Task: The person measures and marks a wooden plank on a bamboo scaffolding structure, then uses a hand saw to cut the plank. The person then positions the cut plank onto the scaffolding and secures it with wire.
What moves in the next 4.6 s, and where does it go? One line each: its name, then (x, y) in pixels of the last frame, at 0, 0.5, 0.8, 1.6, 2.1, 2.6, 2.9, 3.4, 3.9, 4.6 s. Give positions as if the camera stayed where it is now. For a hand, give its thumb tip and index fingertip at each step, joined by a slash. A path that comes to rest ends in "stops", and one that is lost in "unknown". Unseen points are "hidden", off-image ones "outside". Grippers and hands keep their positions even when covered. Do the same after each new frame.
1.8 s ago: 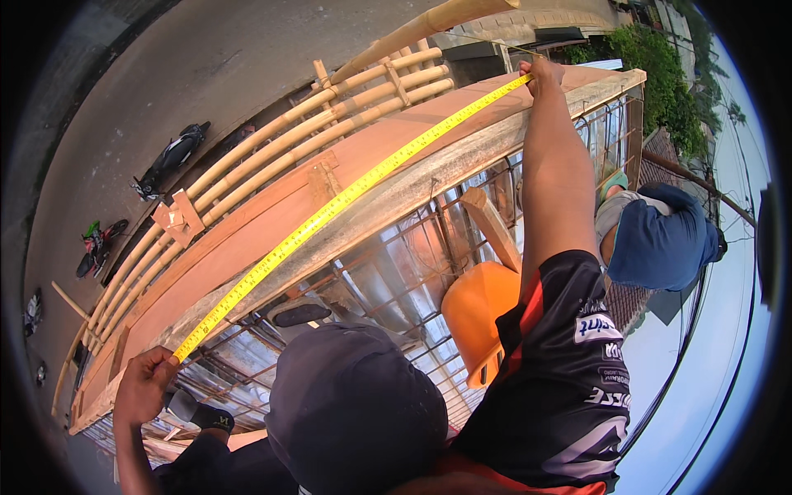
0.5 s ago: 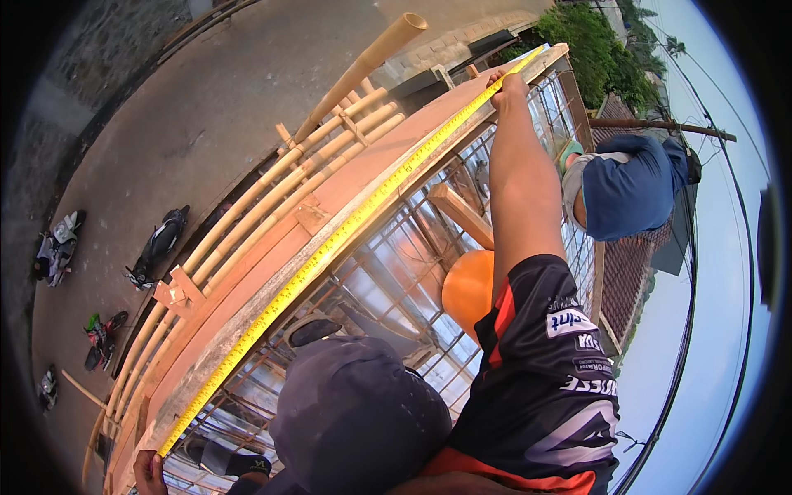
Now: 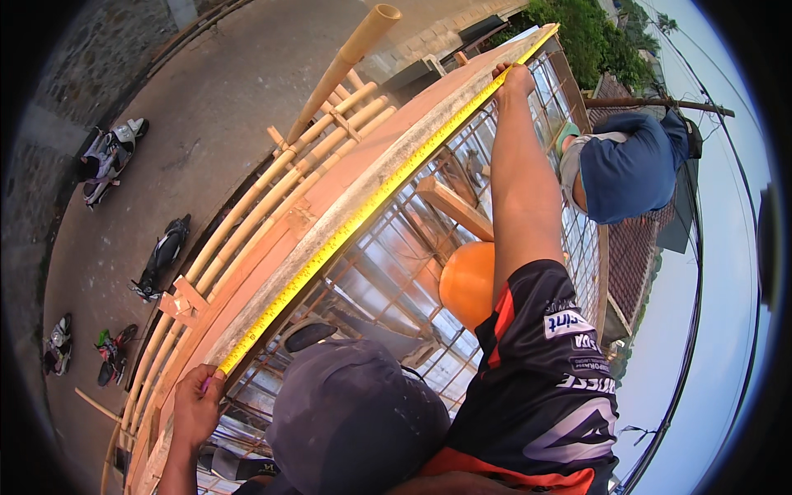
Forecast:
yellow tape measure: (365, 208) (393, 195) (391, 200) (386, 193) (342, 230) (335, 229) (338, 227) (343, 224) stops
left hand: (219, 377)/(220, 385) (279, 337)/(271, 338) (268, 342)/(265, 345) (248, 345)/(247, 356) (239, 335)/(232, 348) stops
right hand: (514, 64)/(507, 61) (507, 75)/(508, 69) (503, 83)/(503, 78) (487, 92)/(500, 89) (408, 90)/(406, 83) (361, 204)/(361, 200) (369, 197)/(367, 186) (367, 198)/(374, 187) (367, 197)/(374, 189) (363, 202)/(371, 184)

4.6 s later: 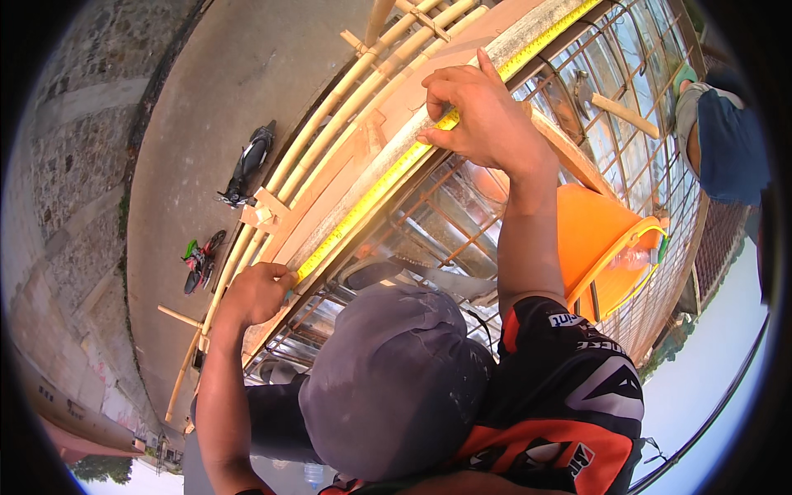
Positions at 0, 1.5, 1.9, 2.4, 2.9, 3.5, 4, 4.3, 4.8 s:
yellow tape measure: (411, 156) (427, 112) (410, 101) (383, 134) (236, 158) (240, 284) (238, 268) (236, 274) (234, 278)
hand saw with wooden handle: (458, 283) (458, 283) (458, 283) (458, 283) (458, 283) (458, 283) (458, 283) (394, 285) (356, 325)
left hand: (292, 276)/(284, 286) (277, 287)/(272, 281) (259, 275)/(250, 249) (267, 286)/(260, 259) (242, 281)/(244, 268) (243, 288)/(251, 276) (245, 269)/(252, 268) (243, 274)/(249, 276) (241, 276)/(246, 278)
right hand: (432, 129)/(442, 107) (539, 42)/(584, 46) outside outside (226, 180)/(224, 187) (326, 236)/(338, 231) (453, 228)/(454, 215) (456, 224)/(463, 220) (475, 237)/(483, 227)

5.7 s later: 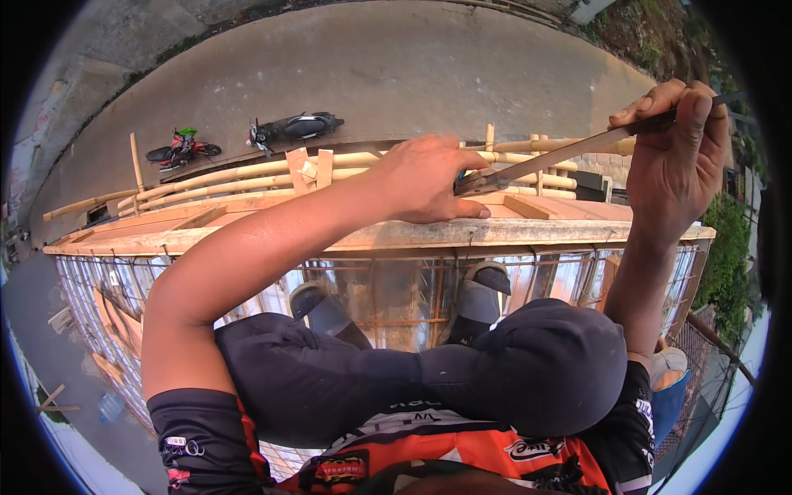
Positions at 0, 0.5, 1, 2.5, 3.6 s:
yellow tape measure: (460, 176) (371, 128) (340, 128) (331, 129) (372, 138)
hand saw with wooden handle: (538, 162) (486, 143) (443, 152) (433, 200) (355, 277)
left hand: (484, 216)/(471, 167) (381, 163)/(381, 140) (345, 158)/(342, 141) (334, 119)/(336, 123) (395, 142)/(386, 150)
right hand: (699, 107)/(675, 88) (647, 107)/(683, 84) (531, 174)/(537, 170) (533, 256)/(533, 270) (458, 278)/(462, 268)

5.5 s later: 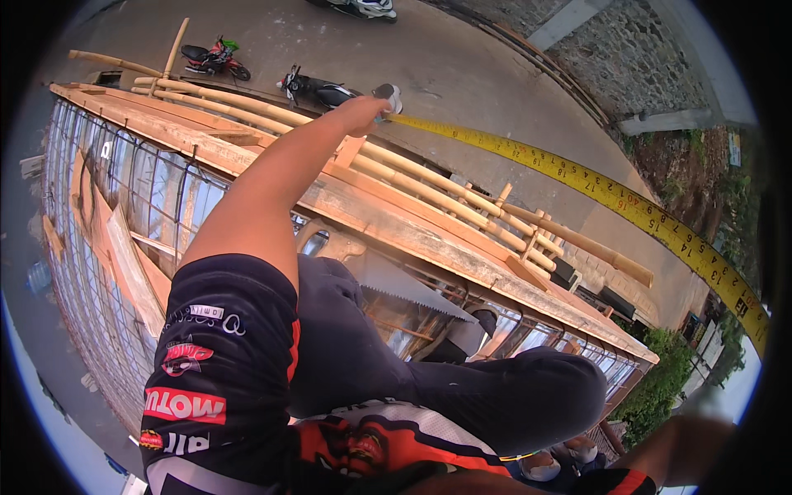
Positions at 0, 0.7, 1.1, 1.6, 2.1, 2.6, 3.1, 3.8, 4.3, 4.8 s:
yellow tape measure: (582, 179) (547, 156) (504, 131) (465, 131) (424, 138) (411, 151) (424, 143) (425, 116) (413, 91) (390, 86)
left hand: (374, 130)/(384, 115) (333, 130)/(331, 116) (327, 145)/(323, 132) (274, 145)/(263, 146) (265, 146)/(263, 145) (262, 148)/(263, 143) (263, 153)/(263, 146) stops

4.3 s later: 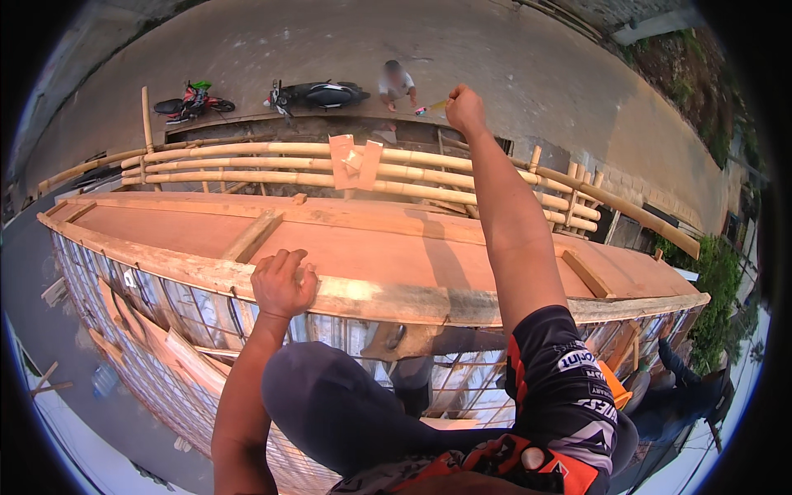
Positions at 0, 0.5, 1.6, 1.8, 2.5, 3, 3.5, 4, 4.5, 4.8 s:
yellow tape measure: (429, 108) (402, 108) hidden hidden hidden hidden hidden hidden hidden hidden
hand saw with wooden handle: (439, 340) (439, 340) (444, 333) (436, 339) (492, 318) (490, 209) (476, 199) (461, 187) (446, 177) (444, 182)
right hand: (450, 100)/(451, 95) (455, 139)/(461, 130) (508, 345)/(513, 334) (509, 364)/(517, 360) (581, 399)/(593, 394) (525, 236)/(527, 235) (499, 216)/(500, 215) (473, 201)/(477, 215) (457, 191)/(456, 204) (463, 205)/(465, 206)

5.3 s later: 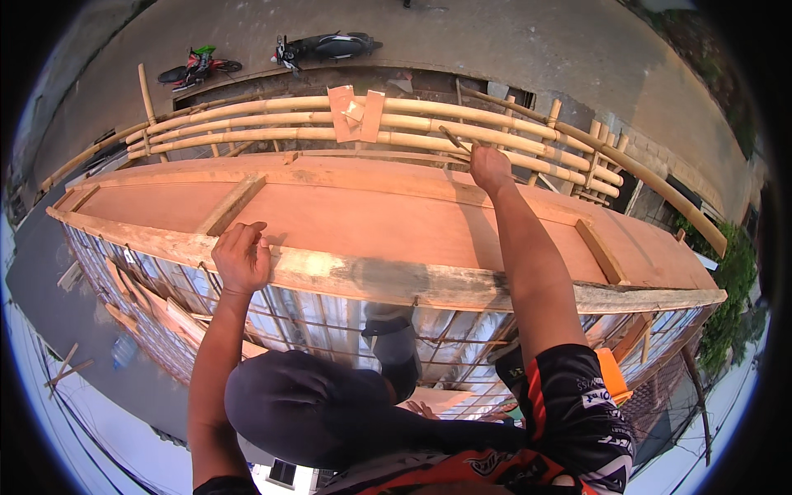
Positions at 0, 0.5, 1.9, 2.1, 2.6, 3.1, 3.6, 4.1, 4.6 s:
hand saw with wooden handle: (455, 141) (452, 150) (442, 195) (447, 194) (441, 193) (432, 174) (426, 137) (407, 152) (432, 165)
left hand: (262, 240)/(262, 227) (264, 234)/(264, 225) (272, 214)/(271, 208) (266, 215)/(265, 210) (270, 220)/(267, 218) (271, 238)/(268, 229) (271, 245)/(265, 235) (269, 258)/(262, 246) (270, 247)/(262, 235)
right hand: (477, 156)/(477, 159) (480, 174)/(482, 179) (487, 228)/(489, 238) (480, 226)/(485, 236) (475, 229)/(482, 243) (476, 212)/(483, 215) (439, 155)/(445, 155) (415, 153)/(418, 156) (435, 156)/(438, 158)

